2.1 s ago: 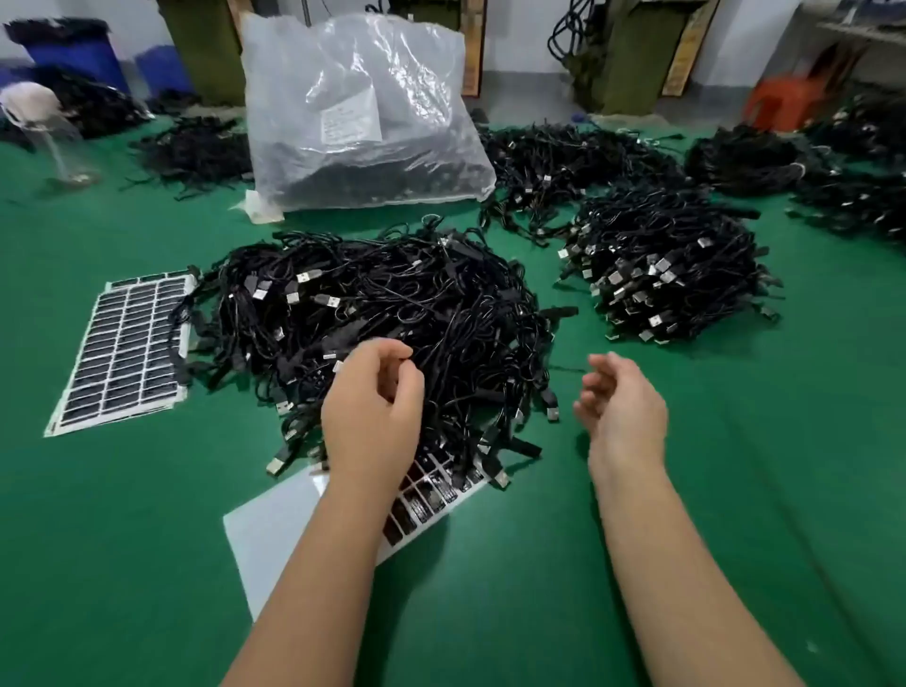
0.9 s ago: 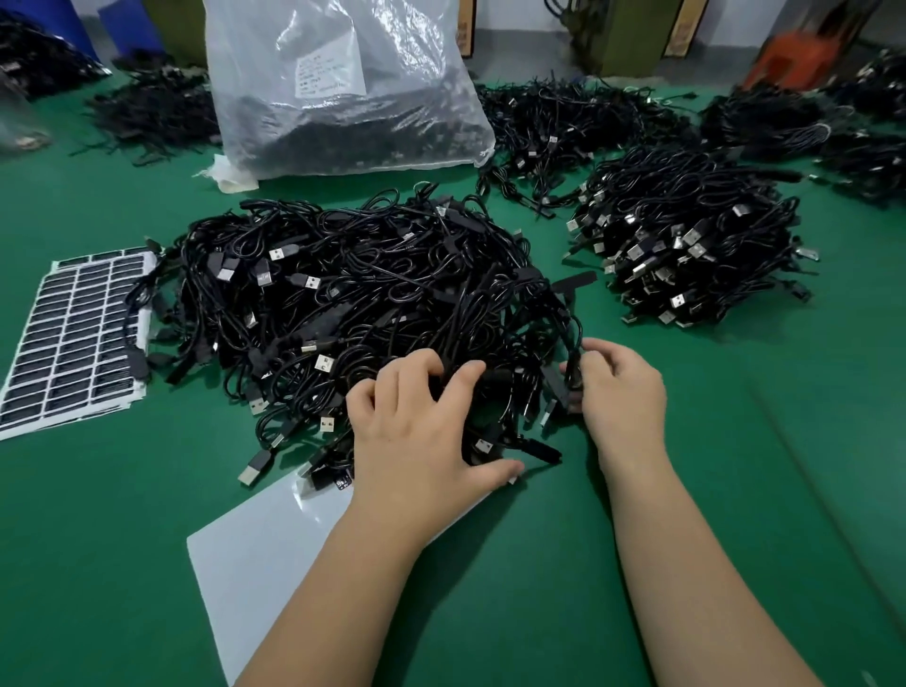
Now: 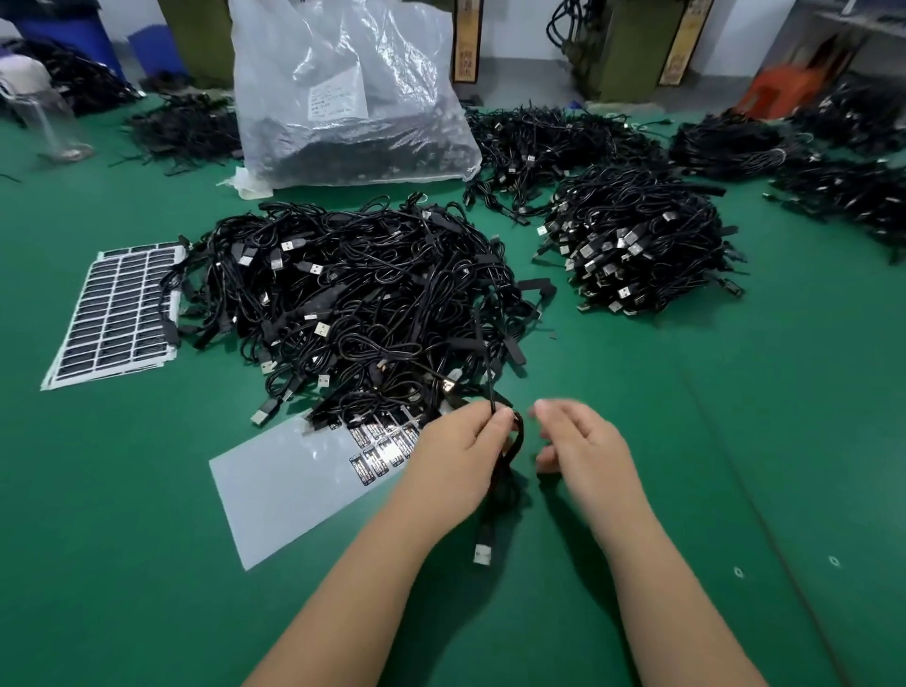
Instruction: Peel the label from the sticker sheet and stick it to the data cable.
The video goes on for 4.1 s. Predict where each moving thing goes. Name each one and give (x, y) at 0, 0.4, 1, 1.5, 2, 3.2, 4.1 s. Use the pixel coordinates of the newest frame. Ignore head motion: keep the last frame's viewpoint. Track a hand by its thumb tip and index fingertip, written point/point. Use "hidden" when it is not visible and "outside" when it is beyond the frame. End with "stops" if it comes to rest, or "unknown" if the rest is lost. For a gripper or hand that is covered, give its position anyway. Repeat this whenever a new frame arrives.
white sticker sheet with black labels: (326, 470) (310, 471) (354, 560) (384, 569) (493, 371) (509, 398) (509, 394)
bundled black USB cable: (504, 475) (517, 490) (505, 499) (523, 488) (542, 485) (578, 502) (585, 499)
small black printed label: hidden hidden hidden hidden hidden (510, 345) (528, 353)
left hand: (510, 409)/(503, 450) (430, 425)/(410, 399) (404, 558)/(316, 428) (410, 556)/(412, 509) (477, 337)/(488, 330) (494, 375)/(507, 351) (497, 345)/(503, 322)
right hand: (535, 402)/(525, 420) (535, 399)/(518, 405) (521, 404)/(496, 413) (549, 414)/(532, 400) (533, 338)/(523, 354) (514, 353)/(519, 349) (521, 358)/(516, 352)

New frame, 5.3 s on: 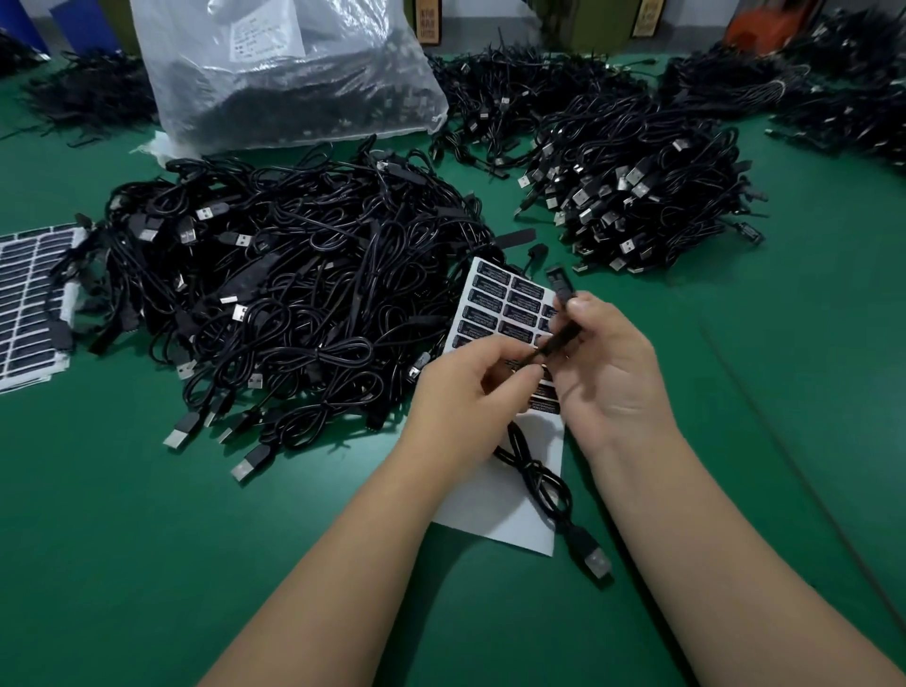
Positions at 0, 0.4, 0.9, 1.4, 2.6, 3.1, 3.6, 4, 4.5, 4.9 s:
bundled black USB cable: (527, 460) (487, 464) (443, 489) (415, 483) (363, 437) (416, 320) (413, 319) (421, 322) (425, 327) (427, 327)
small black printed label: (562, 285) (554, 292) (593, 287) (575, 296) (545, 317) (538, 310) (518, 320) (496, 330) (496, 338) (500, 339)
left hand: (535, 365)/(546, 356) (514, 358)/(529, 324) (523, 348)/(547, 369) (496, 319)/(513, 360) (491, 331)/(508, 338) (459, 323)/(480, 306) (466, 319)/(485, 306) (468, 324)/(491, 312) (476, 333)/(498, 320) (481, 340)/(502, 322)
right hand: (549, 308)/(569, 303) (559, 310)/(545, 306) (594, 319)/(576, 307) (569, 314)/(559, 317) (545, 341)/(551, 334) (545, 334)/(551, 327) (518, 324)/(531, 333) (507, 334)/(504, 322) (506, 332)/(507, 333) (511, 332)/(509, 335)

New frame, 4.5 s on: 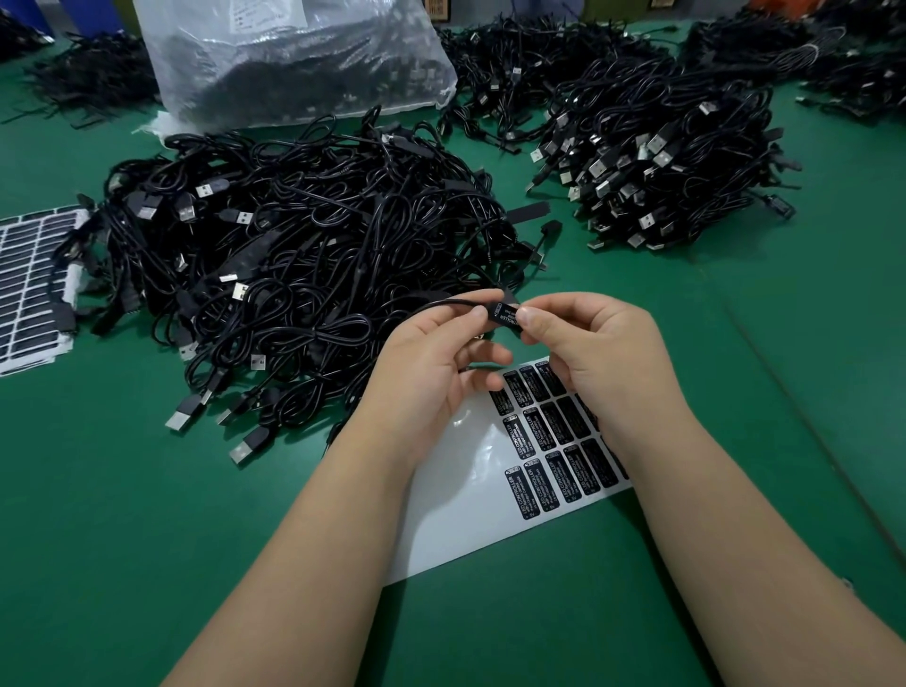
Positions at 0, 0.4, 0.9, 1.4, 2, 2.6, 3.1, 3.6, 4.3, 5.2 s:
small black printed label: (507, 316) (511, 317) (535, 299) (542, 277) (501, 304) (508, 310) (505, 310) (508, 307) (521, 301) (538, 296)
left hand: (486, 311)/(509, 297) (490, 319)/(513, 299) (483, 308)/(509, 296) (478, 304)/(506, 293) (483, 291)/(510, 291) (491, 303)/(503, 298) (493, 321)/(507, 300) (505, 320)/(521, 303) (500, 320)/(501, 285) (480, 296)/(518, 296)
right hand: (517, 309)/(519, 310) (523, 310)/(521, 313) (538, 300)/(539, 296) (566, 281)/(548, 273) (544, 311)/(527, 270) (541, 313)/(524, 277) (520, 306)/(511, 302) (512, 320)/(515, 312) (512, 314)/(536, 295) (532, 297)/(536, 308)

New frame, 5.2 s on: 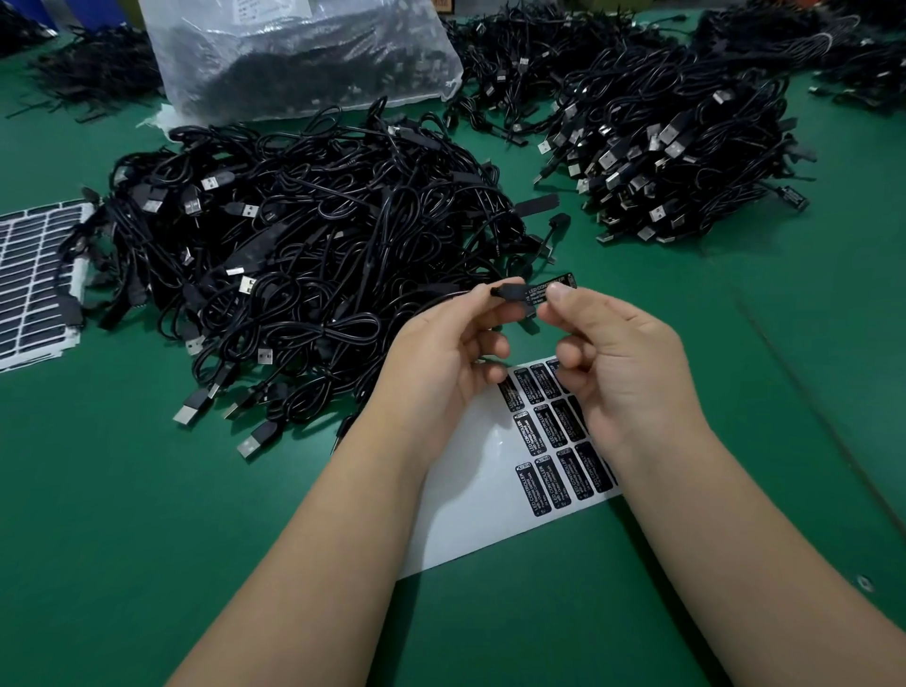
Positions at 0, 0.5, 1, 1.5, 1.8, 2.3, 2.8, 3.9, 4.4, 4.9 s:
bundled black USB cable: (453, 295) (458, 302) (463, 304) (457, 306) (459, 305) (449, 307) (442, 310) (439, 316) (441, 310) (440, 308)
small black printed label: (549, 289) (541, 294) (539, 297) (538, 295) (539, 295) (543, 291) (536, 295) (537, 299) (534, 296) (531, 311)
left hand: (489, 289)/(528, 289) (501, 292)/(533, 300) (508, 296)/(539, 304) (510, 295)/(546, 301) (512, 294)/(548, 302) (524, 302)/(539, 303) (519, 304)/(537, 306) (522, 306)/(536, 308) (510, 294)/(517, 307) (507, 295)/(516, 308)
right hand: (542, 290)/(547, 301) (538, 296)/(542, 300) (538, 296)/(544, 301) (539, 294)/(541, 300) (540, 293)/(542, 302) (532, 297)/(537, 304) (530, 289)/(535, 291) (531, 288)/(554, 303) (575, 285)/(570, 264) (524, 314)/(520, 291)

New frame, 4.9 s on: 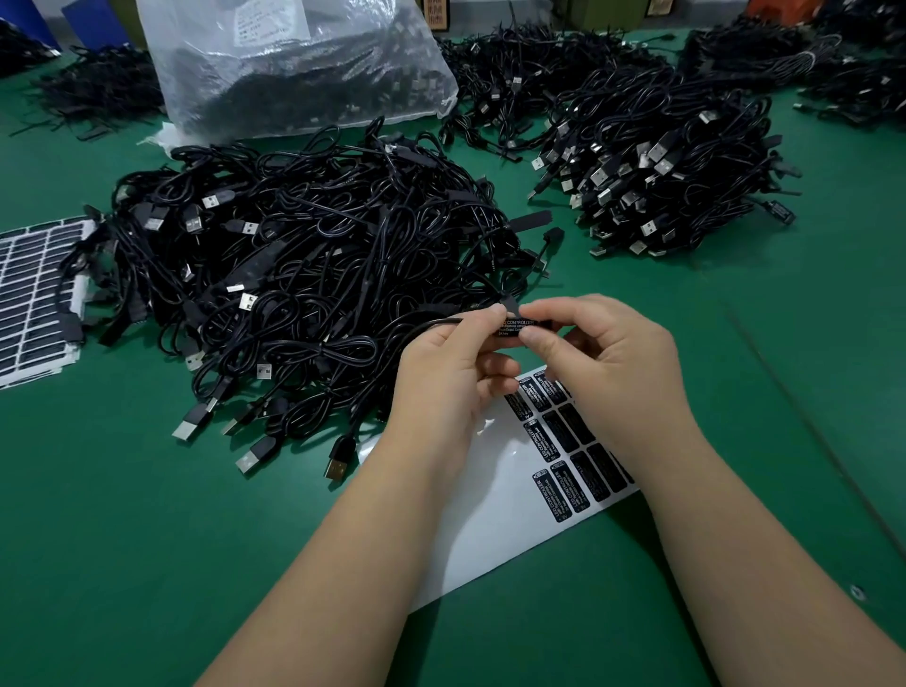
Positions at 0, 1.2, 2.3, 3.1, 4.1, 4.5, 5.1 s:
white sticker sheet with black labels: (507, 473) (507, 473) (569, 529) (552, 509) (534, 591) stops
bundled black USB cable: (436, 324) (378, 409) (170, 478) (50, 581) stops
bundled black USB cable: hidden hidden hidden hidden (465, 347) (503, 384) (543, 397)
small black printed label: (525, 326) (551, 318) hidden (152, 411) stops
left hand: (502, 310)/(511, 323) (527, 345)/(510, 313) (179, 412)/(136, 370) (537, 566)/(515, 439) (461, 355)/(457, 329) (577, 481)/(600, 446) (452, 366)/(443, 320)
right hand: (519, 328)/(515, 307) (536, 317)/(503, 321) (519, 498)/(530, 440) (600, 426)/(638, 418) (499, 359)/(472, 359) (497, 368)/(486, 350) (532, 342)/(527, 355)

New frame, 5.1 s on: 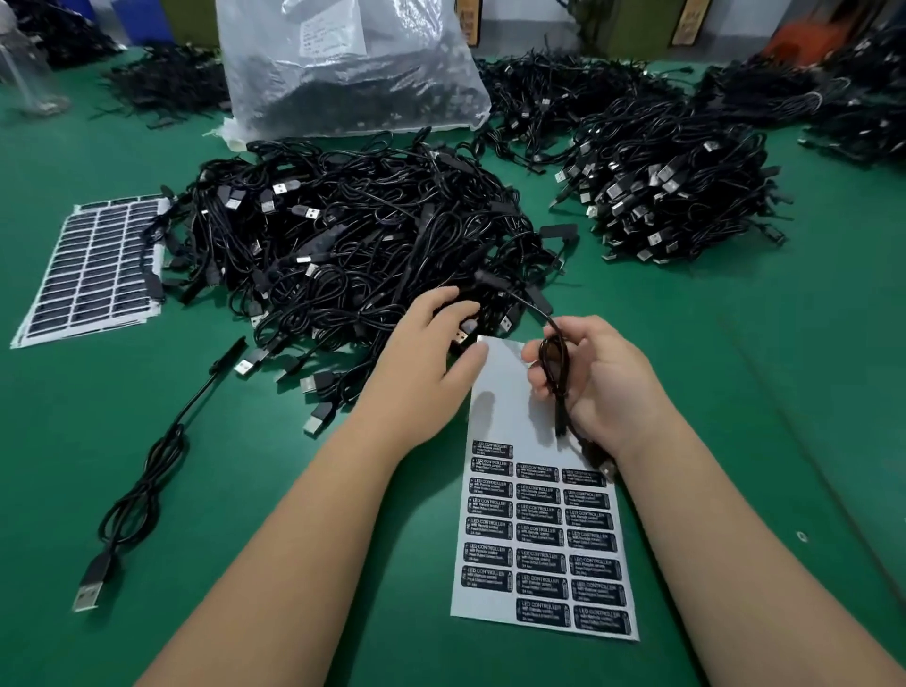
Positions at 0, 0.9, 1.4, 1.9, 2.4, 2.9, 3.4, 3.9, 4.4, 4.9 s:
white sticker sheet with black labels: (541, 489) (525, 481) (533, 475) (505, 438) (525, 451) (514, 445) (527, 446) (513, 455) stops
bundled black USB cable: (555, 368) (364, 461) (396, 484) (395, 496) (402, 479) (397, 485) (399, 481) (395, 480) (401, 475) (487, 362)
small black printed label: (493, 449) (493, 449) (493, 449) (493, 449) (493, 449) (495, 377) (496, 383) (536, 362) (548, 340) (527, 311)
left hand: (480, 337)/(474, 300) (461, 348)/(460, 394) (502, 391)/(452, 371) (488, 366)/(455, 360) (484, 366)/(450, 360) (488, 397)/(459, 371) (481, 392)/(465, 375) (468, 336)/(471, 371) (497, 363)/(509, 350) (495, 368)/(502, 338)
right hand: (548, 322)/(544, 332) (522, 346)/(505, 347) (548, 328)/(544, 329) (557, 329)/(550, 338) (529, 340)/(518, 351) (495, 371)/(485, 364) (500, 373)/(491, 370) (531, 354)/(529, 363) (553, 341)/(551, 337) (513, 367)/(530, 305)

